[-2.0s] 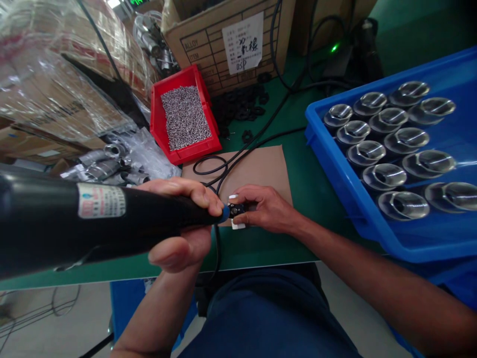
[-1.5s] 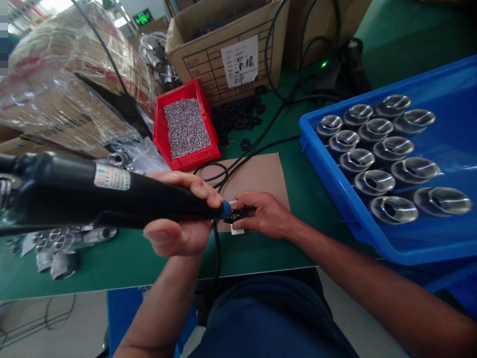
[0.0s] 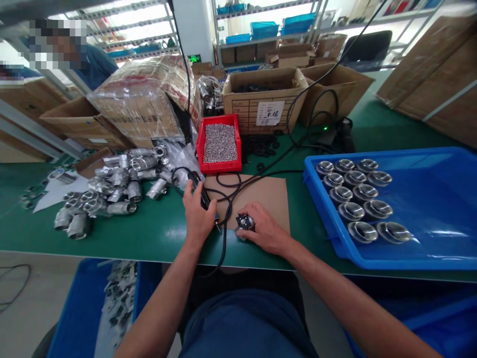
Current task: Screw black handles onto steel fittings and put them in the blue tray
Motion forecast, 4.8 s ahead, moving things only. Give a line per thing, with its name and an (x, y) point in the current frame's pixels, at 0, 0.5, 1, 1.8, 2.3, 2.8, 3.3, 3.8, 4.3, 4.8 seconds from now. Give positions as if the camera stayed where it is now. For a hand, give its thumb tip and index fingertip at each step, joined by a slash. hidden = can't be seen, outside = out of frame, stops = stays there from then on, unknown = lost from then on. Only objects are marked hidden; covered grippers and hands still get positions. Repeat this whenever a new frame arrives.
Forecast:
steel fitting with black handle: (244, 225) (238, 228) (241, 227) (454, 151) (385, 190) (388, 192) stops
steel fitting: hidden hidden hidden (157, 187) (157, 187) (159, 183) (223, 207) (265, 212) (269, 212) (264, 221)
left hand: (214, 200)/(203, 183) (234, 230)/(237, 214) (232, 237)/(236, 217) unknown
right hand: (238, 233)/(238, 217) (233, 241)/(229, 219) (234, 249)/(234, 210) (434, 164)/(446, 138) (384, 201)/(388, 177) (292, 223)/(288, 199) (229, 235)/(232, 196) (264, 225)/(258, 202) (266, 225)/(263, 199) (262, 236)/(259, 201)

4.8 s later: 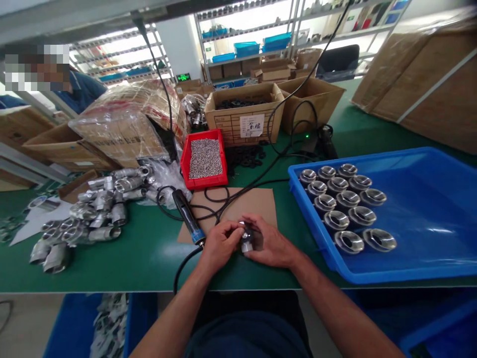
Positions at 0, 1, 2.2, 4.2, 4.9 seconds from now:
steel fitting: (247, 239) (239, 236) (231, 242) (244, 238) (236, 237)
left hand: (243, 228)/(245, 230) (245, 242)/(243, 228) (244, 247)/(240, 227) (244, 239)/(244, 229) (243, 242)/(242, 229)
right hand: (248, 254)/(243, 216) (226, 192)/(222, 179) (196, 159)/(200, 161) (196, 159)/(196, 163) (243, 226)/(239, 225)

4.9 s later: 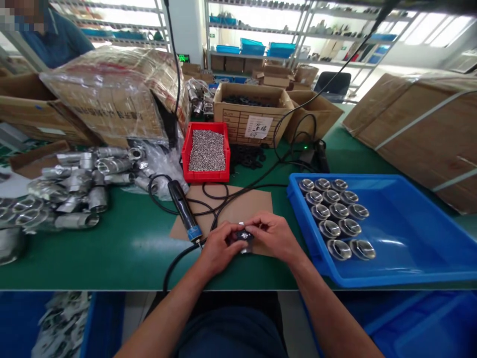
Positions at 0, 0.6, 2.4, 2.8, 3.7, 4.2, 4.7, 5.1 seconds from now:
black and blue electric screwdriver: (184, 211) (184, 211) (184, 211) (184, 211) (184, 211) (184, 211) (182, 209) (215, 195)
left hand: (245, 243)/(245, 230) (246, 243)/(245, 230) (247, 248)/(244, 230) (245, 245)/(244, 232) (243, 243)/(249, 228) (227, 233)/(232, 219) (192, 200)/(184, 196) (240, 208)/(234, 191)
right hand: (249, 227)/(244, 226) (241, 225)/(248, 229) (214, 177)/(216, 178) (245, 231)/(243, 231) (242, 234)/(246, 227) (245, 243)/(242, 229) stops

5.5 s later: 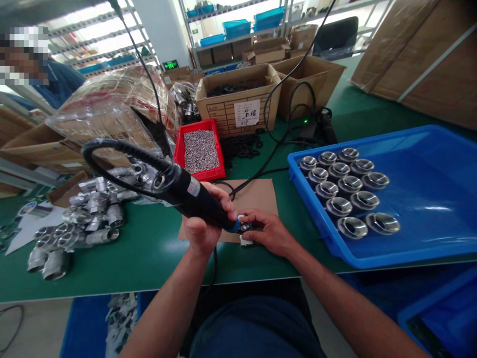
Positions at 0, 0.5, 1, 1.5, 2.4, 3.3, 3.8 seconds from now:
black and blue electric screwdriver: (196, 200) (203, 208) (196, 199) (202, 197) (207, 195) (214, 202) (215, 205)
left hand: (188, 226)/(219, 193) (214, 240)/(231, 205) (178, 221)/(217, 192) (184, 224)/(223, 194) (188, 226)/(228, 192) (200, 243)/(231, 198) (216, 236)/(233, 199)

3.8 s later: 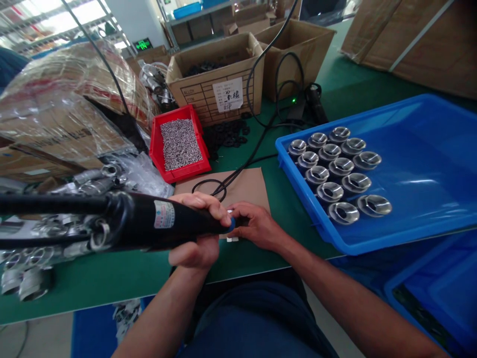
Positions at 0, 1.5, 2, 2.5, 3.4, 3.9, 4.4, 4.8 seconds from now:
black and blue electric screwdriver: (162, 223) hidden (162, 210) stops
steel fitting: (232, 226) (383, 176) hidden hidden (383, 177) stops
steel fitting: hidden hidden hidden (56, 222) (205, 230) (222, 220) (235, 212) (234, 217)
right hand: (227, 235)/(225, 222) (374, 184)/(380, 164) unknown

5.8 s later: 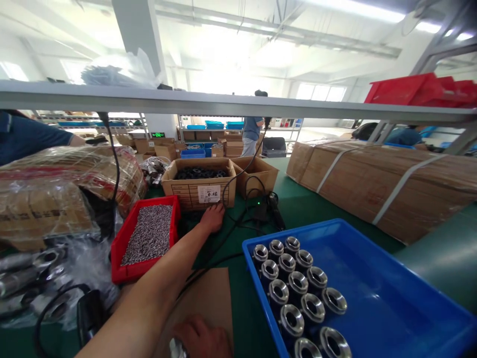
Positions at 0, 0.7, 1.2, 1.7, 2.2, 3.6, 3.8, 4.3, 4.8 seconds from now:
steel fitting: (177, 349) outside outside outside outside outside outside outside outside
black handle: hidden hidden (186, 269) outside outside outside outside outside outside
left hand: (226, 219)/(226, 209) (205, 242)/(202, 235) (185, 271)/(191, 260) outside outside outside outside outside outside
right hand: outside/(170, 333) outside/(167, 338) outside/(167, 336) outside/(170, 341) outside/(164, 347) (139, 246)/(149, 239) (140, 240)/(149, 236) (138, 236)/(142, 234) (160, 301)/(173, 296)

